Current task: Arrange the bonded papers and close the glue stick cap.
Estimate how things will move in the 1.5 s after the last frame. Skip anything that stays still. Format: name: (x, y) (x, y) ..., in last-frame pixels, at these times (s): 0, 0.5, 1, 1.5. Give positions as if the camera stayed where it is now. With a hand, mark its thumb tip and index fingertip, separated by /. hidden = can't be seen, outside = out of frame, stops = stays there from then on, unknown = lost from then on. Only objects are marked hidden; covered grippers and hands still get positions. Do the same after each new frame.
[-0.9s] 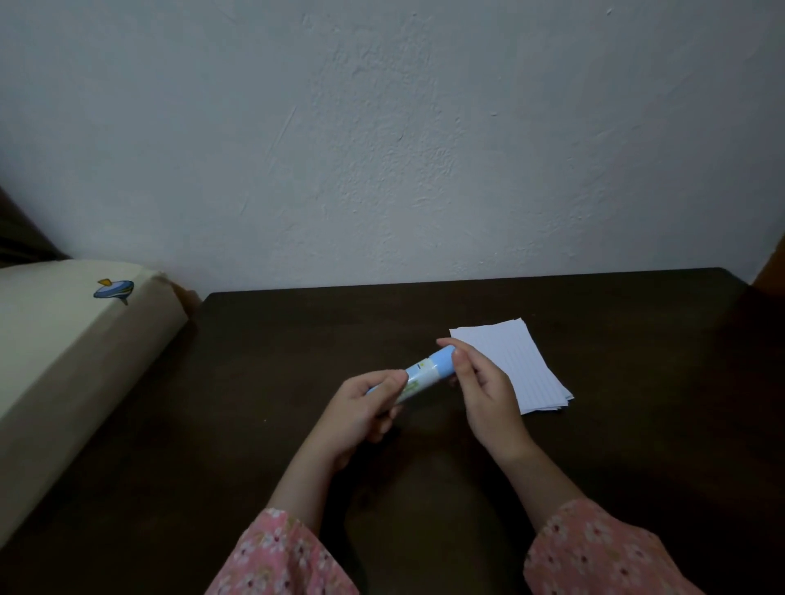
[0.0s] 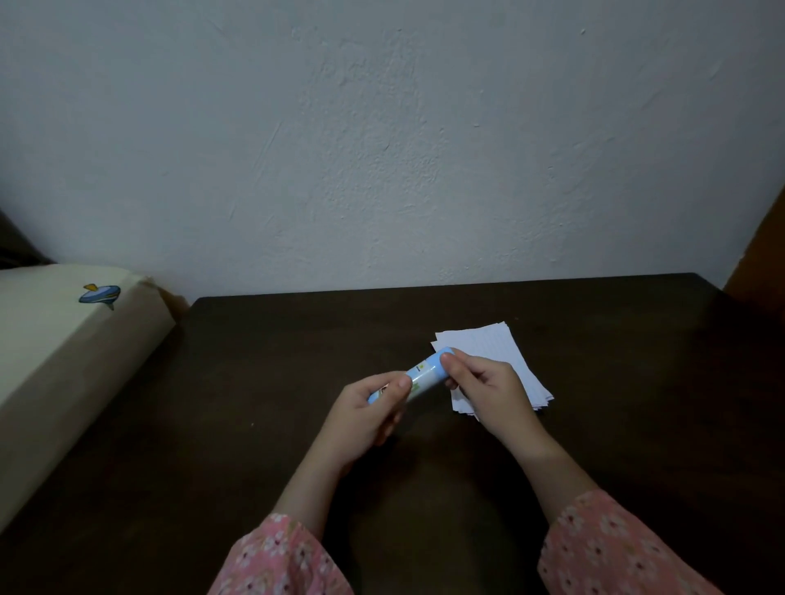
light blue glue stick: (412, 379) (411, 373) (407, 357) (406, 346)
stack of white lined papers: (491, 367) (491, 367) (481, 370) (467, 372)
left hand: (408, 377)/(422, 382) (412, 377)/(421, 362) (415, 374)/(406, 349) (416, 363)/(398, 336)
right hand: (445, 357)/(437, 355) (437, 341)/(431, 342) (465, 368)/(479, 340) (469, 382)/(486, 360)

